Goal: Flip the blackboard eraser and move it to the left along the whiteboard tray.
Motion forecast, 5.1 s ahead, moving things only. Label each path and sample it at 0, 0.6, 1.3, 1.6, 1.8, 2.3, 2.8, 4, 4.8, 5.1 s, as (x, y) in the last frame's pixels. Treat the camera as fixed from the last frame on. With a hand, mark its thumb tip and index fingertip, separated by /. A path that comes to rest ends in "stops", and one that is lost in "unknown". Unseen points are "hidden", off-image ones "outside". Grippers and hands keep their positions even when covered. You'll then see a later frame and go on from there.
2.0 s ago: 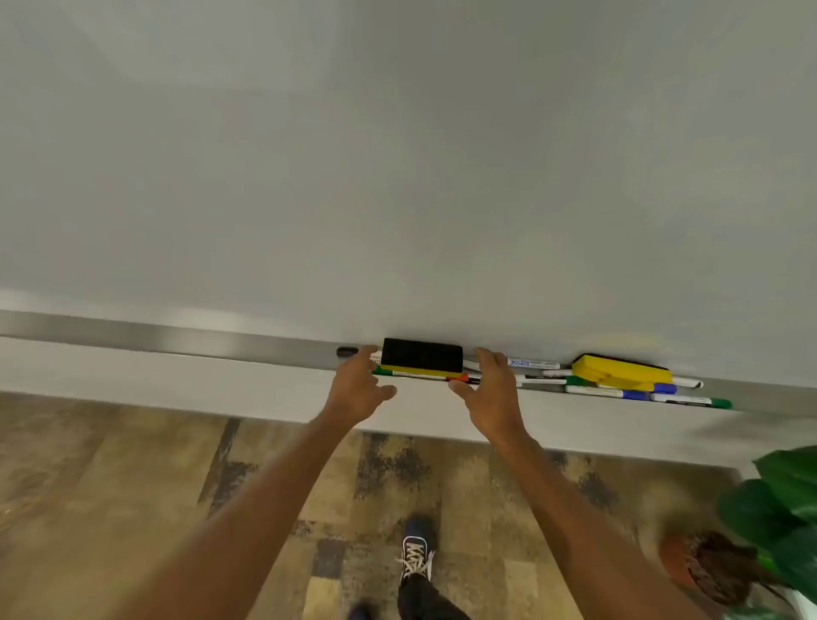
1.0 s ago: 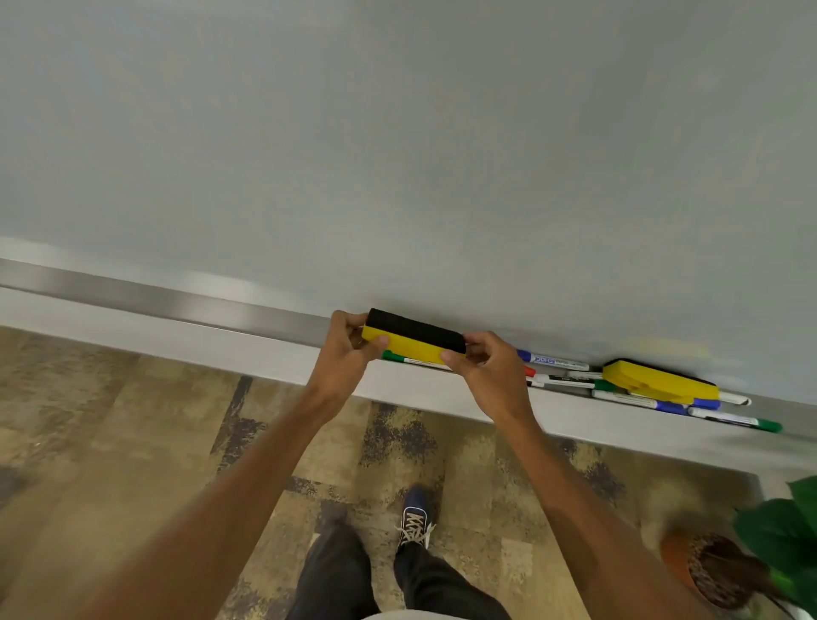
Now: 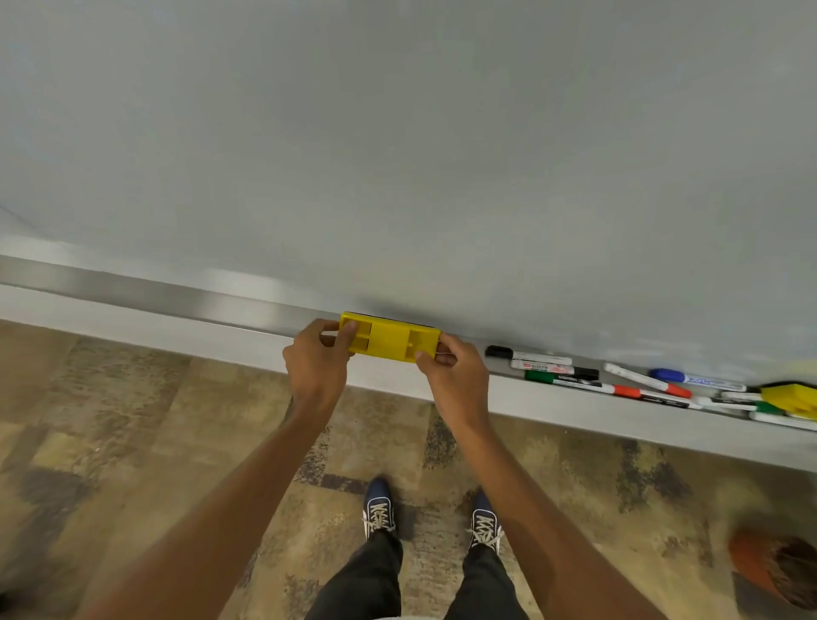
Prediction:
yellow eraser with black felt: (389, 337) (336, 327) (337, 326) (328, 325) stops
yellow eraser with black felt: (794, 399) (794, 399) (794, 399) (794, 399) (794, 399) (794, 399) (779, 398) (735, 397) (560, 369) (489, 355)
left hand: (347, 317)/(341, 322) (304, 324)/(301, 327) (312, 336)/(298, 315) (377, 347)/(369, 327) (437, 355)/(429, 330) (645, 390)/(623, 357) (811, 409)/(792, 368) (783, 391)/(759, 372) (549, 388)/(544, 344) (466, 368)/(457, 328)
right hand: (419, 354)/(422, 345) (349, 341)/(352, 338) (380, 350)/(391, 347) (439, 358)/(448, 332) (498, 364)/(508, 333) (701, 393)/(720, 364) outside (814, 434)/outside (615, 406)/(621, 360) (529, 388)/(533, 344)

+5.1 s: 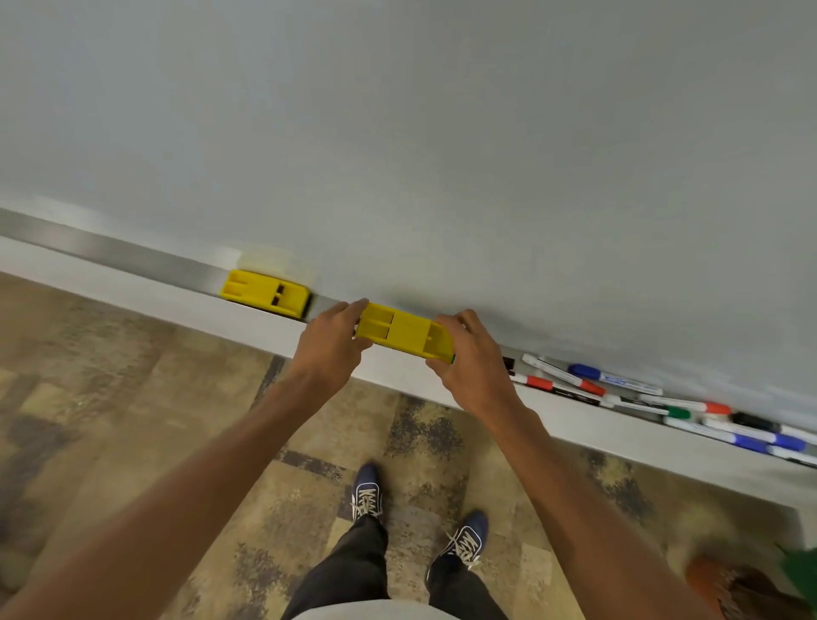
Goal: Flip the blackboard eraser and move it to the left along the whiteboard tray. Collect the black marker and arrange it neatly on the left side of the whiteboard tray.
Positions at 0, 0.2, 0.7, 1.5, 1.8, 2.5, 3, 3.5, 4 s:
yellow eraser with black felt: (406, 332) (370, 320) (354, 318) (349, 316) (348, 315) (340, 314) stops
black-capped marker: (449, 340) (449, 340) (449, 340) (449, 340) (449, 340) (441, 337) (403, 326) (394, 343) (393, 353)
left hand: (368, 339)/(365, 300) (330, 326)/(319, 297) (315, 335)/(304, 296) (309, 339)/(299, 301) (315, 338)/(300, 298) (370, 348)/(374, 346) (404, 351)/(413, 337) (401, 341)/(399, 337) (401, 351)/(401, 349)
right hand: (426, 363)/(435, 322) (388, 346)/(394, 310) (360, 344)/(373, 309) (358, 340)/(361, 317) (364, 343)/(368, 324) (427, 352)/(424, 342) (392, 316)/(402, 314) (452, 348)/(456, 333) (451, 357)/(449, 357)

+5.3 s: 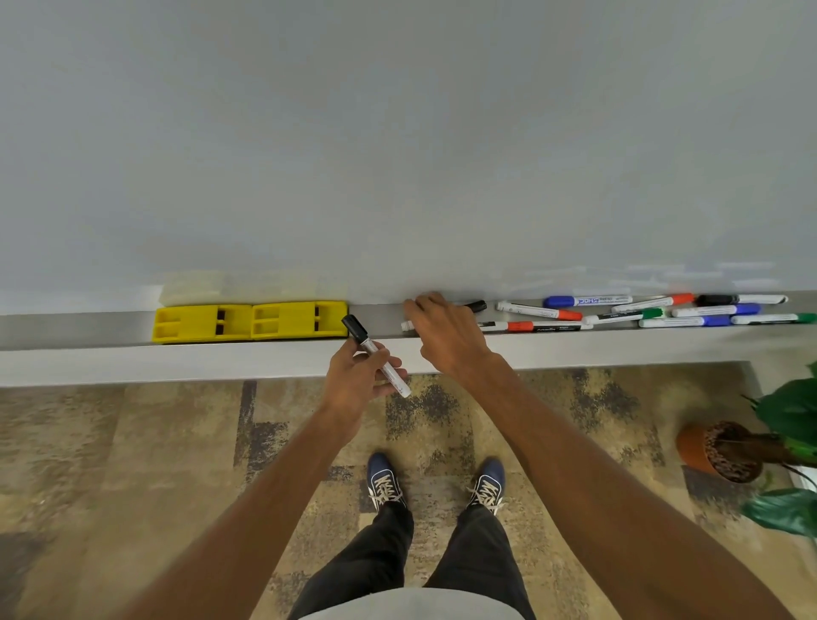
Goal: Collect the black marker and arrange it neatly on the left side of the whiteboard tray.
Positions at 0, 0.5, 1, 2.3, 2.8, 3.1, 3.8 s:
black-capped marker: (377, 355) (387, 352) (420, 342) (661, 336) (722, 331) (758, 330) (778, 314)
black-capped marker: (443, 316) (424, 325) (427, 327) (586, 329) (641, 331) (672, 330) (677, 313)
left hand: (384, 350)/(385, 348) (394, 340)/(398, 343) (433, 337)/(438, 325) (669, 322)/(651, 318) (726, 325)/(721, 319) (764, 323)/(760, 317) (784, 306)/(777, 299)
right hand: (443, 340)/(421, 317) (427, 329)/(418, 322) (453, 352)/(464, 341) (755, 310)/(750, 302) (800, 316)/(781, 302) (800, 312)/(781, 302) (809, 309)/(804, 304)

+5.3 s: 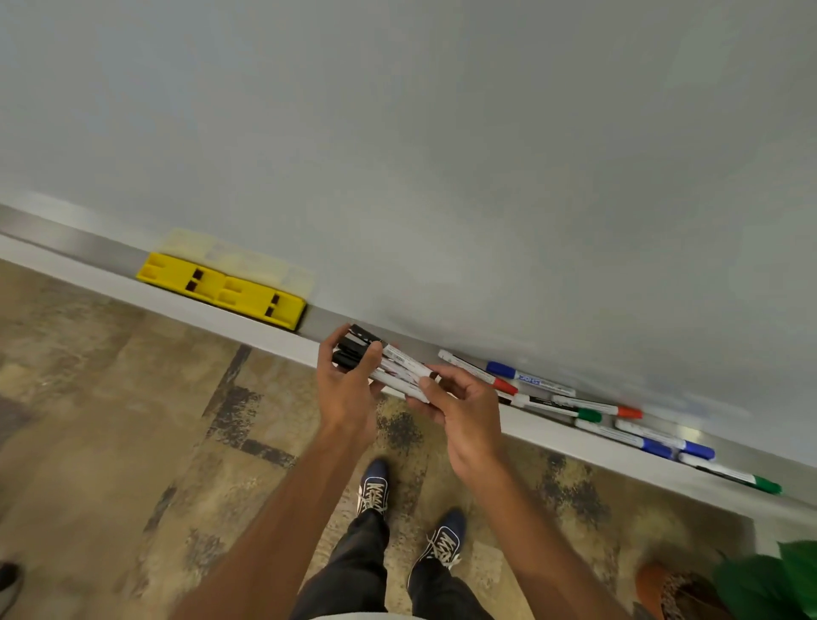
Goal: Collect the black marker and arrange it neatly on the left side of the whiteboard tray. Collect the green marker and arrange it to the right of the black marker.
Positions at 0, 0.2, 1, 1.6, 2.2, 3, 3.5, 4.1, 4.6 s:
black-capped marker: (380, 377) (356, 378) (330, 387) (356, 384) (349, 364) (338, 346) (334, 337) stops
black-capped marker: (386, 366) (361, 367) (335, 376) (361, 374) (354, 353) (342, 337) (338, 330) stops
black-capped marker: (393, 353) (365, 355) (339, 365) (367, 361) (357, 340) (347, 326) (343, 323) stops
green-capped marker: (400, 361) (400, 361) (412, 359) (440, 364) hidden hidden (440, 364) (434, 365) (430, 359)
left hand: (380, 352)/(356, 329) (350, 352)/(328, 329) (321, 360)/(302, 341) (351, 359)/(331, 337) (344, 336)/(319, 318) (360, 376)/(343, 322) (346, 377)/(333, 320) (340, 380)/(329, 319) (370, 366)/(376, 349)
right hand: (422, 382)/(424, 367) (410, 365)/(408, 361) (438, 380)/(433, 377) (462, 383)/(460, 380) (381, 362)/(386, 353) (364, 341)/(371, 329) (346, 330)/(370, 328) (398, 350)/(402, 339) (429, 380)/(422, 369)

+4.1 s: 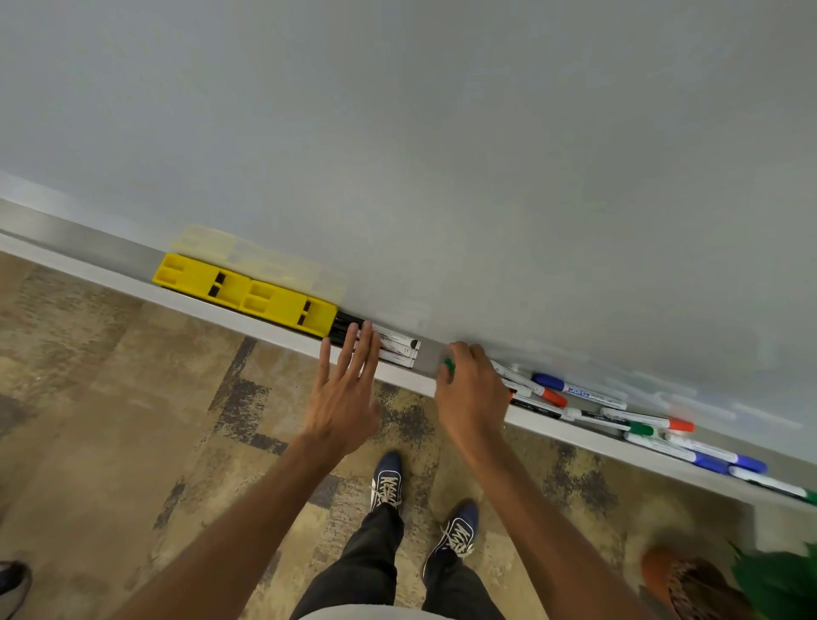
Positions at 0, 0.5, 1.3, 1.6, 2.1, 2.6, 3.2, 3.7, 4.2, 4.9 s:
green-capped marker: (485, 381) (478, 373) (498, 419) (539, 443) (608, 465) (679, 481) (734, 504) (772, 521) (754, 517) (710, 508)
green-capped marker: (613, 423) (613, 423) (613, 423) (612, 424) (634, 432) (658, 458) (701, 476) (740, 494) (719, 489) (669, 477)
green-capped marker: (774, 484) (774, 484) (774, 484) (774, 484) (774, 484) (774, 484) (763, 480) (755, 478) outside (687, 465)
left hand: (382, 394)/(370, 330) (419, 382)/(425, 363) (468, 377)/(489, 396) (524, 425)/(532, 415) (606, 446)/(605, 432) (686, 470)/(652, 425) (743, 492)/(710, 443) (783, 508)/(754, 461) (759, 504)/(735, 458) (711, 479)/(679, 440)
right hand: (447, 365)/(450, 352) (479, 395)/(471, 384) (590, 427)/(586, 412) (617, 439)/(601, 419) (656, 449)/(664, 435) (712, 490)/(713, 472) (780, 493)/(787, 476) (797, 506)/(791, 485) outside (735, 504)/(729, 489)

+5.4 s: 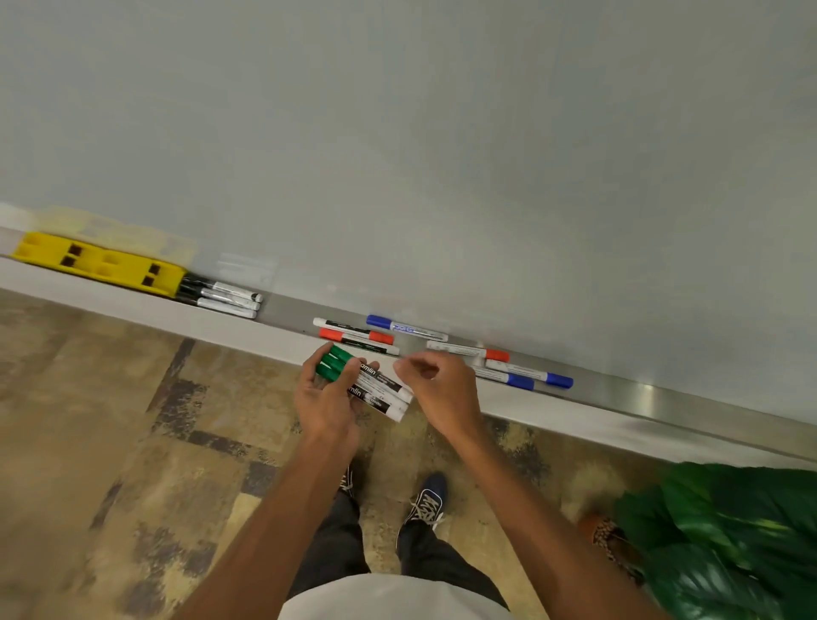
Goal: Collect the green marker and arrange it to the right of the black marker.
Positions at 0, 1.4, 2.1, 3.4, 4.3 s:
green-capped marker: (360, 394) (312, 382) (329, 385) (289, 321) (287, 321)
green-capped marker: (365, 382) (317, 372) (334, 376) (294, 312) (290, 313)
green-capped marker: (371, 373) (326, 364) (343, 367) (302, 303) (297, 307)
red-capped marker: (360, 343) (374, 333) (444, 342) stops
red-capped marker: (354, 330) (366, 336) (440, 343) (431, 333) (431, 333)
blue-capped marker: (407, 329) hidden (406, 335) hidden (385, 331)
left hand: (358, 366)/(338, 345) (309, 354)/(292, 335) (327, 359)/(311, 339) (248, 300)/(233, 290) (308, 351)/(285, 303)
right hand: (395, 364)/(398, 361) (389, 350)/(375, 333) (451, 366)/(444, 335) (322, 323)/(327, 309) (304, 305)/(319, 314)

